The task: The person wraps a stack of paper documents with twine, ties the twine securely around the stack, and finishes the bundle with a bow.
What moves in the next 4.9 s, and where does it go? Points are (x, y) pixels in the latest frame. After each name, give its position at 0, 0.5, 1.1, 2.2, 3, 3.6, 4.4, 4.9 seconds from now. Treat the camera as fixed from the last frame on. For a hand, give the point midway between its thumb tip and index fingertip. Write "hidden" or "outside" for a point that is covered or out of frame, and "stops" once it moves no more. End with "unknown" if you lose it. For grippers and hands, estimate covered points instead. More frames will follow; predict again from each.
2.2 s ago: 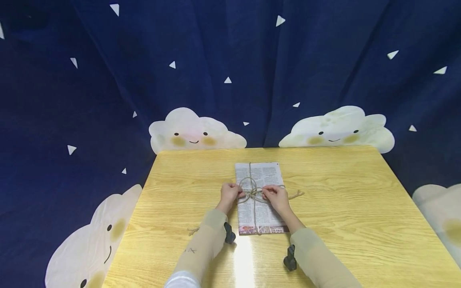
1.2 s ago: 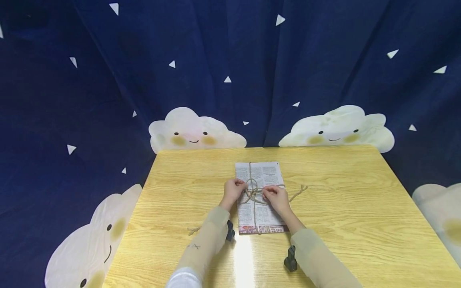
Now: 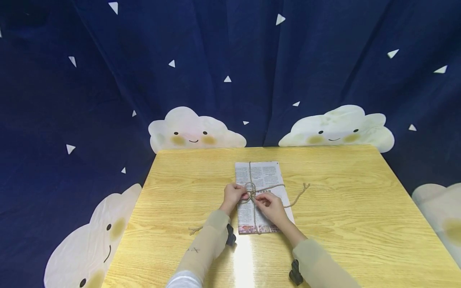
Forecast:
right hand: (258, 200) (258, 201) (296, 198) (287, 184) (261, 180) (261, 181) (271, 196) (262, 186)

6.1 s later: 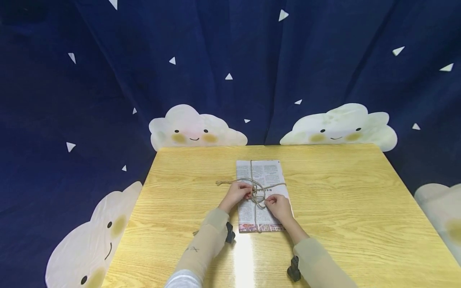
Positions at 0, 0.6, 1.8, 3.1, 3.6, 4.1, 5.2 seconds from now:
left hand: (255, 189) (264, 196) (251, 189) (232, 191) stops
right hand: (268, 202) (271, 205) (270, 188) (281, 186) (282, 187) (284, 188) (287, 188)

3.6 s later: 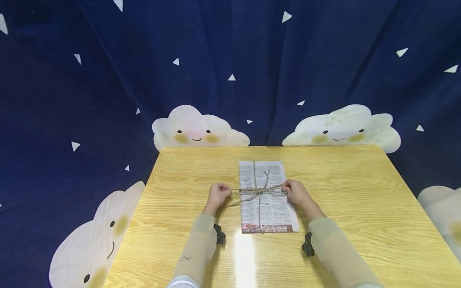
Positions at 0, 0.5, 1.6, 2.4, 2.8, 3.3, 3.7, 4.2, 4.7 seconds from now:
right hand: (284, 188) (286, 189) (289, 189) (292, 191) (292, 191) (278, 182) (270, 187) (272, 185) (271, 194)

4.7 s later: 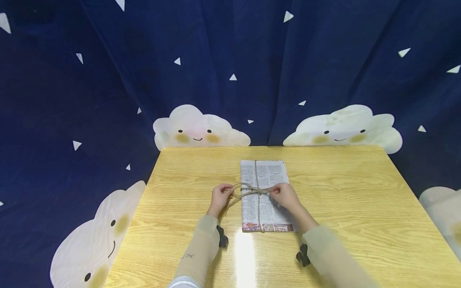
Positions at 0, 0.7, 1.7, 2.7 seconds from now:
left hand: (235, 188) (235, 187) (220, 169) unknown
right hand: (271, 193) (271, 200) (302, 170) unknown

